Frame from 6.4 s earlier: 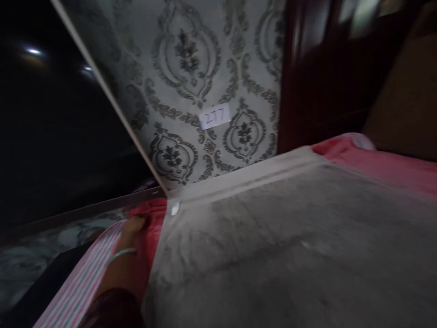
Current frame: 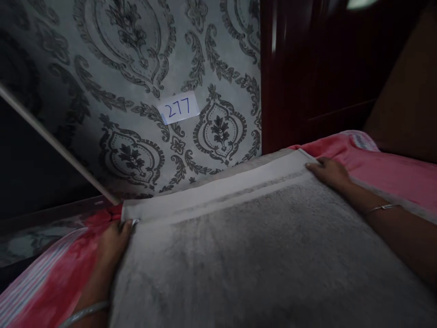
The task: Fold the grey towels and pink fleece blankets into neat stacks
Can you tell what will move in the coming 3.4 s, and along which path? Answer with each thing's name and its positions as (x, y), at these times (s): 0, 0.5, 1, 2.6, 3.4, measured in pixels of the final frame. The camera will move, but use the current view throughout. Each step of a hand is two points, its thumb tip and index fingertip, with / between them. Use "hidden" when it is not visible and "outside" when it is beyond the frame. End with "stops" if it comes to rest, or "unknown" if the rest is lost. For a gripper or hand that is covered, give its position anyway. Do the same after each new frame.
grey towel: (259, 269) (252, 262) (248, 257) outside outside

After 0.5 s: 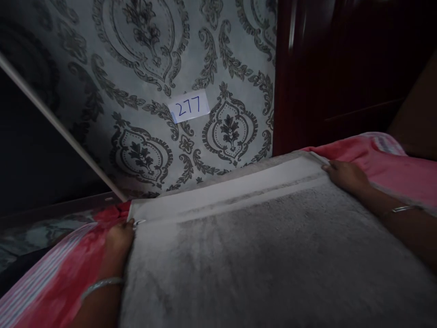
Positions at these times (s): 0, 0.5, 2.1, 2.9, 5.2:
grey towel: (259, 269) (257, 263) outside outside outside
right hand: (325, 165)/(325, 167) (295, 175)/(293, 158) outside unknown

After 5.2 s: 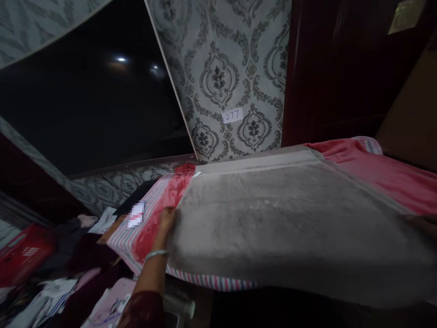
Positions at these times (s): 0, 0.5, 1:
grey towel: (277, 219) (277, 215) (256, 212)
left hand: (175, 211)/(174, 209) (177, 204)/(179, 208) (182, 200)/(178, 198)

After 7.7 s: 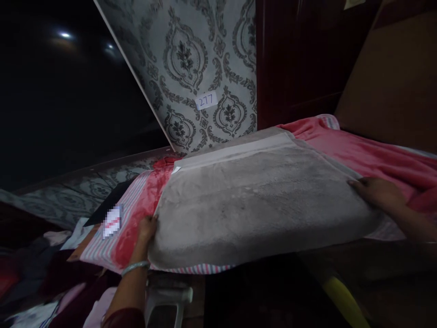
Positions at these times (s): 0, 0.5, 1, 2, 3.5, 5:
grey towel: (256, 200) (257, 198) (249, 195) (239, 196) (249, 196) (234, 197)
left hand: (154, 217)/(156, 221) (178, 205)/(179, 198) (190, 203)/(191, 205) (185, 197)/(187, 200) (184, 200)/(187, 203) (178, 203)/(179, 204)

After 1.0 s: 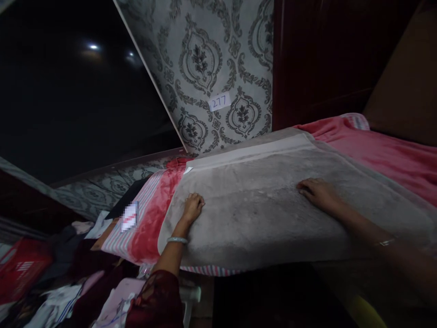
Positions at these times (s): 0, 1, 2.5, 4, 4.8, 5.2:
grey towel: (263, 199) (252, 198) (264, 199) (247, 199) (254, 198) (254, 200)
left hand: (202, 203)/(204, 204) (198, 196)/(200, 200) (197, 200)/(199, 202) (191, 202)/(192, 203) (185, 203)/(184, 204) (168, 207)/(170, 207)
right hand: (300, 190)/(297, 189) (305, 181)/(302, 184) (307, 185)/(306, 188) (303, 184)/(302, 187) (345, 181)/(338, 180) (381, 180)/(374, 180)

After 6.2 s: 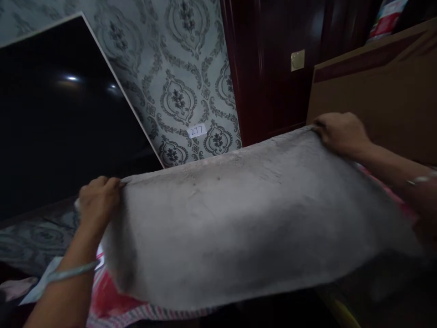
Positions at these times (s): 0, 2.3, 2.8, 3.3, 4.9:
grey towel: (232, 214) (238, 206) (238, 206) (237, 205) (234, 211)
left hand: (120, 180)/(117, 183) (147, 252)/(145, 260) (144, 254)/(142, 261) (144, 259)/(141, 264) unknown
right hand: (311, 124)/(311, 123) (340, 203)/(341, 198) (347, 202)/(348, 197) (345, 206)/(352, 207) (343, 215)/(347, 212)

